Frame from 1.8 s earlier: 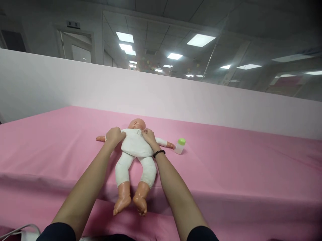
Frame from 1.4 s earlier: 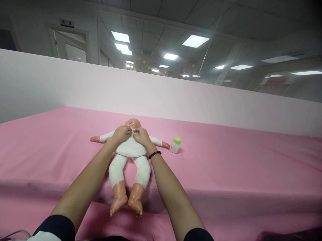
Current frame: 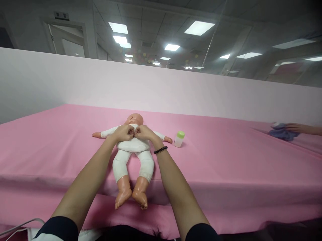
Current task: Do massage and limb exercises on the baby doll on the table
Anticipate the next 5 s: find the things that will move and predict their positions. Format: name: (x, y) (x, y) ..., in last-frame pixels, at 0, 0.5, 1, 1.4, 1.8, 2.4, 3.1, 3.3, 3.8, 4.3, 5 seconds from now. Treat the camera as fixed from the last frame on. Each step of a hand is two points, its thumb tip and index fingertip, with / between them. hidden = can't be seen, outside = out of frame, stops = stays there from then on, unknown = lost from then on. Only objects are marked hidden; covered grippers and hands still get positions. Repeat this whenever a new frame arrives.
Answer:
left hand: (132, 135)/(132, 136) (133, 139)/(131, 139) (131, 142)/(131, 140) (132, 144)/(131, 142) (131, 146)/(130, 144) (132, 146)/(132, 144) (133, 140)/(131, 139) (133, 138)/(131, 138) (134, 134)/(131, 135) (133, 130)/(130, 133) (130, 126)/(131, 125)
right hand: (137, 135)/(139, 135) (136, 140)/(139, 140) (137, 143)/(134, 143) (135, 145)/(134, 145) (137, 147)/(135, 146) (137, 147)/(138, 143) (138, 140)/(136, 140) (137, 139)/(137, 139) (136, 135)/(136, 136) (136, 130)/(135, 133) (137, 127)/(136, 126)

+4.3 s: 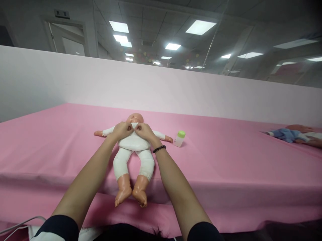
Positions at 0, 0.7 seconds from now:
left hand: (133, 130)/(130, 132) (131, 125)/(132, 124)

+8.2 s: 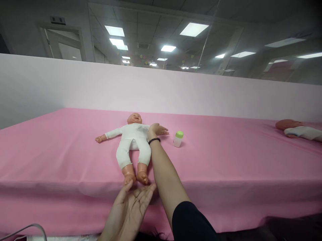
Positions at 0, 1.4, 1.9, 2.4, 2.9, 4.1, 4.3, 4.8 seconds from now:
left hand: (135, 180)/(145, 182) (135, 113)/(132, 112) (136, 116)/(135, 114) stops

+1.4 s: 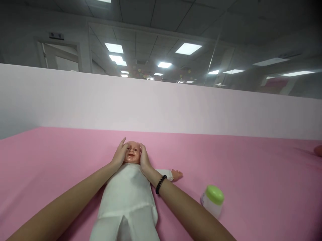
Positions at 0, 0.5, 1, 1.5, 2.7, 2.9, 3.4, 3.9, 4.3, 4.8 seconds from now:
left hand: (129, 142)/(126, 138) (132, 148)/(130, 142) stops

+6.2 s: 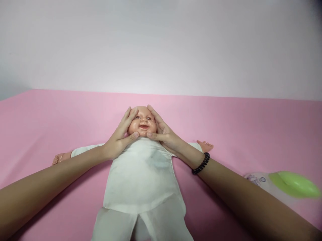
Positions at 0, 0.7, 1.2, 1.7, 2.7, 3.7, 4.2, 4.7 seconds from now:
left hand: (142, 132)/(139, 109) (143, 133)/(139, 109) (144, 135)/(138, 108) (145, 134)/(139, 108) (141, 132)/(138, 109) (143, 133)/(138, 108) (140, 134)/(138, 109) (134, 147)/(134, 122)
right hand: (147, 135)/(148, 107) (146, 136)/(149, 104) (145, 138)/(149, 104) (146, 138)/(149, 104) (147, 136)/(148, 105) (145, 136)/(148, 104) (137, 140)/(148, 105) (148, 139)/(150, 116)

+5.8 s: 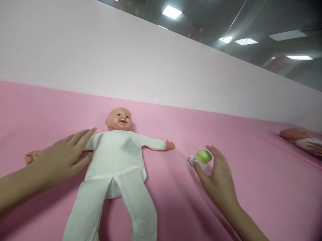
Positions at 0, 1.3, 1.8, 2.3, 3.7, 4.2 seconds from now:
lotion bottle with green cap: (200, 161) (158, 164) (179, 159) stops
left hand: (98, 155)/(101, 130) (130, 137)/(146, 144) (135, 140)/(147, 142) unknown
right hand: (194, 161)/(201, 148) (154, 147)/(150, 151) (122, 162)/(113, 137) (93, 159)/(107, 117) (122, 160)/(115, 141) (126, 152)/(123, 136)

